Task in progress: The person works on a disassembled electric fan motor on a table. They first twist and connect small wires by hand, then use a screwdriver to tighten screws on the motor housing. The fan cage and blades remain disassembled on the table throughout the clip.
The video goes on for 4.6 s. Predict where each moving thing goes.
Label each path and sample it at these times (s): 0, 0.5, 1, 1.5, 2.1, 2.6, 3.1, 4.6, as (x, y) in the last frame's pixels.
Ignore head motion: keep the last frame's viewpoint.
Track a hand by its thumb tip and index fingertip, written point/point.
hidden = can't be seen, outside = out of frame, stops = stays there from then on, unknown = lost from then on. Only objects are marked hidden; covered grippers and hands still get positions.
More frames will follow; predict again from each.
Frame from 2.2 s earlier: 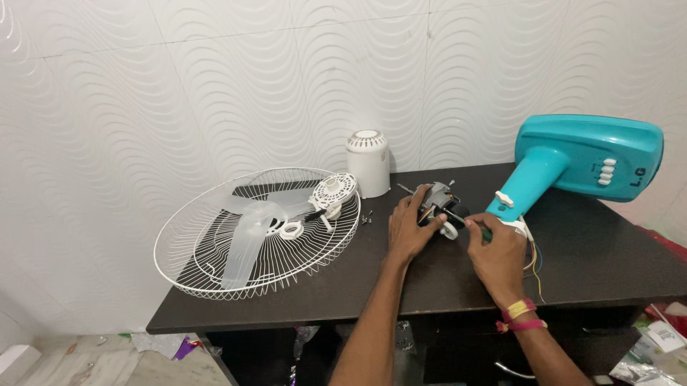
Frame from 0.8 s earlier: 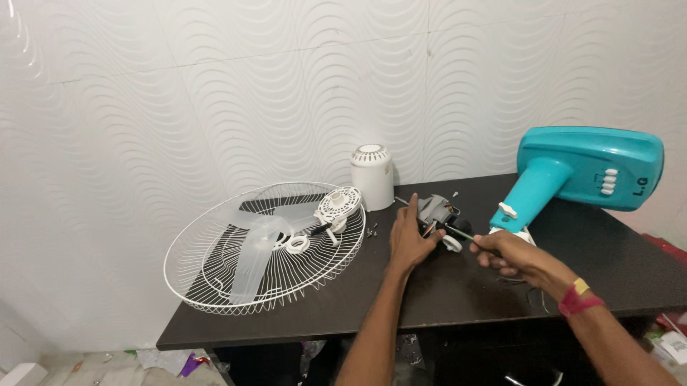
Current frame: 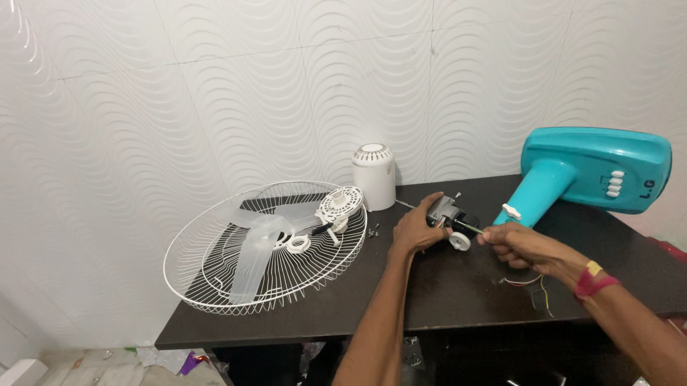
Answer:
right hand: (484, 234)/(483, 245) (487, 236)/(485, 231) (486, 223)/(490, 227) (476, 237)/(482, 221) (475, 233)/(491, 224) (480, 242)/(485, 228) (482, 238)/(489, 226) (476, 231)/(481, 228)

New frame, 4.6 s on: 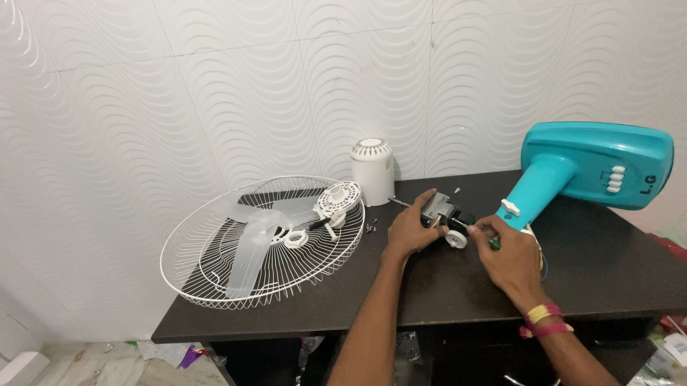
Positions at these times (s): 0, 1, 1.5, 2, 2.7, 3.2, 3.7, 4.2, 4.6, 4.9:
green-handled screwdriver: (479, 234) (483, 232) (490, 218) (460, 224) (483, 214) (489, 213) (476, 221) (468, 230) (471, 225) (474, 225)
left hand: (447, 235)/(431, 189) (447, 234)/(431, 189) (447, 235)/(431, 190) (448, 234)/(431, 189) (449, 226)/(427, 188) (446, 224)/(429, 189) (446, 228)/(416, 189) (442, 227)/(440, 225) (373, 223)/(374, 221) (370, 232)/(370, 224)
right hand: (474, 230)/(479, 227) (479, 231)/(484, 224) (480, 228)/(481, 217) (453, 225)/(460, 218) (475, 209)/(479, 205) (480, 210)/(483, 209) (463, 224)/(463, 219) (454, 228)/(447, 230) (463, 224)/(458, 226) (464, 222)/(458, 224)

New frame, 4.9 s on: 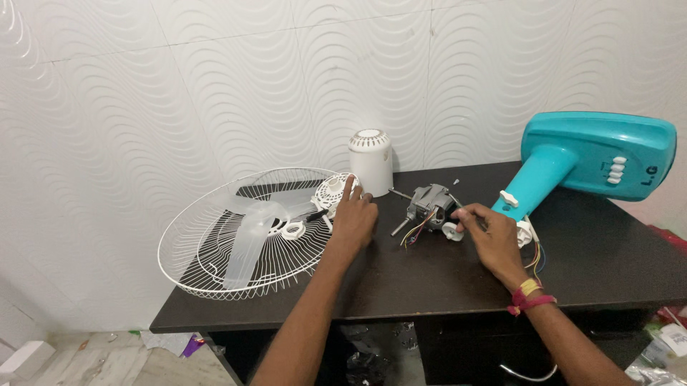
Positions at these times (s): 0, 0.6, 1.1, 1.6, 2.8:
left hand: (368, 222)/(368, 215) (434, 218)/(429, 183) (427, 215)/(422, 192) (417, 209)/(417, 195) (411, 204)/(417, 183)
right hand: (461, 211)/(455, 214) (464, 215)/(475, 218) (455, 224)/(466, 210) (490, 199)/(474, 202) (461, 231)/(447, 209)

